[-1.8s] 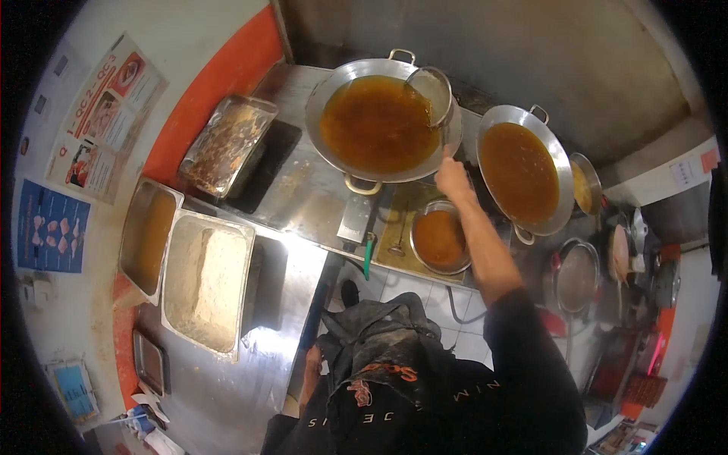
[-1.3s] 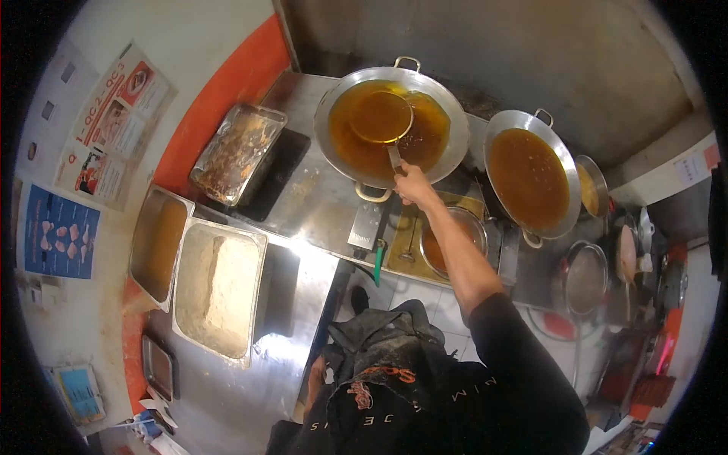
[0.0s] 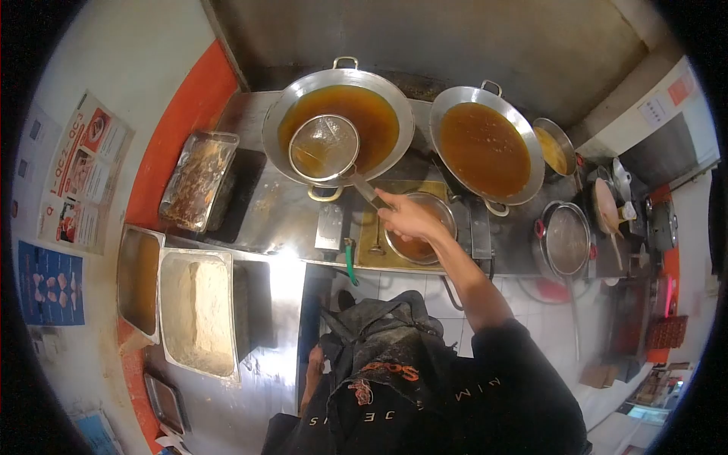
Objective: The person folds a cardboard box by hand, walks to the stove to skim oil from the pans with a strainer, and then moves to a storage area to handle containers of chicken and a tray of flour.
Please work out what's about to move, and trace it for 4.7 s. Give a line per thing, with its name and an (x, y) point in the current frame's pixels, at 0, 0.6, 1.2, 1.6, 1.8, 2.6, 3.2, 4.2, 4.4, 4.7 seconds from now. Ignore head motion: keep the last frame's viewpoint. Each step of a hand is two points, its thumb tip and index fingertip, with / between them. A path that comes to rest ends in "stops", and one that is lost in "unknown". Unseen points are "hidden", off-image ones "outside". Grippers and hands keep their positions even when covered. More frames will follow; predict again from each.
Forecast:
long-handled wire mesh strainer: (324, 149) (330, 150) (411, 174) (423, 233) (419, 232) stops
left hand: (322, 346)/(327, 344) (324, 339)/(327, 338) (325, 336)/(325, 336) (329, 327)/(325, 324) (329, 325)/(326, 323) (358, 364)/(357, 365) (379, 389)/(381, 385) (417, 403)/(419, 401) (415, 409)/(416, 407) (426, 425)/(425, 421)
right hand: (382, 212)/(380, 191) (396, 221)/(393, 199) (465, 289)/(469, 262) (479, 329)/(479, 311) (475, 327)/(478, 307) (512, 221)/(517, 200) (527, 242)/(530, 237) (473, 267)/(480, 269) (469, 278)/(472, 277) (452, 317)/(452, 315)

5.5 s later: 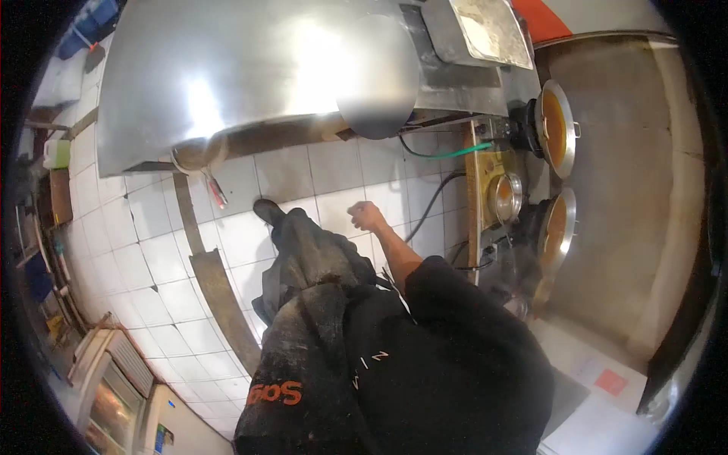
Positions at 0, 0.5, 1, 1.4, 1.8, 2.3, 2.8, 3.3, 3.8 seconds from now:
left hand: (264, 321)/(266, 320) (178, 280)/(184, 279) (167, 295)/(172, 293) (169, 312)/(170, 311) (92, 303)/(97, 302) (59, 238)/(62, 238) (40, 151)/(43, 153) unknown
right hand: (348, 209)/(350, 213) (300, 209)/(304, 205) (287, 291)/(290, 295) (204, 202)/(209, 206) (104, 227)/(116, 228) (87, 161)/(91, 166) unknown

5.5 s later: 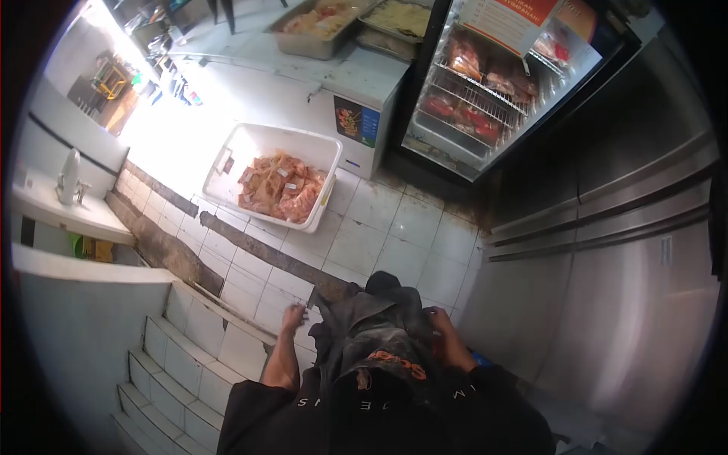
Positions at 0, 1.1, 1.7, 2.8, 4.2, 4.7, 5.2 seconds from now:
left hand: (305, 308)/(304, 308) (320, 24)/(312, 42) (311, 24)/(303, 41) (326, 21)/(313, 17) (319, 15)/(321, 16) outside (355, 10)/(355, 9)
right hand: (425, 309)/(425, 310) (398, 45)/(398, 53) (404, 53)/(401, 56) (404, 52)/(400, 56) (404, 51)/(404, 57) stops

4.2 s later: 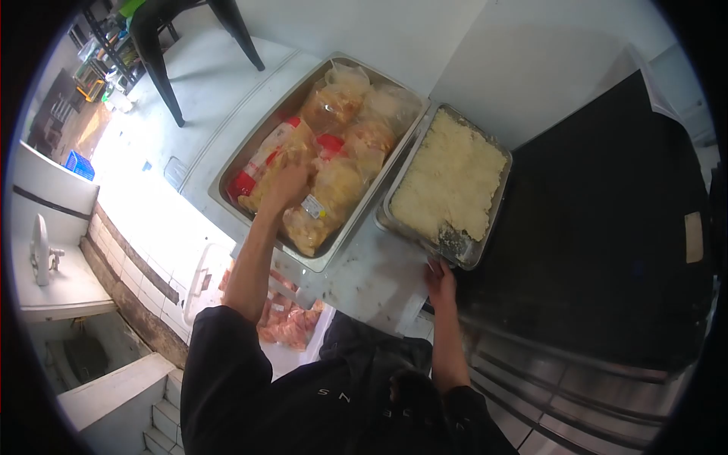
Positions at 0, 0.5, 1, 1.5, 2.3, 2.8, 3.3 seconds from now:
metal tray of pale flour: (447, 185) (447, 185) (447, 185) (447, 185) (449, 182) (431, 225) (401, 295)
left hand: (309, 179)/(312, 173) (343, 141)/(347, 131) (376, 147)/(375, 141) (401, 249)/(397, 243) (407, 233)/(405, 234) (376, 275)/(379, 279) (352, 349)/(355, 339)
right hand: (443, 261)/(439, 257) (447, 264)/(444, 263) (447, 263)/(445, 261) (447, 266)/(444, 262) (449, 258)/(441, 260) (432, 306)/(425, 308) (410, 361)/(400, 360)

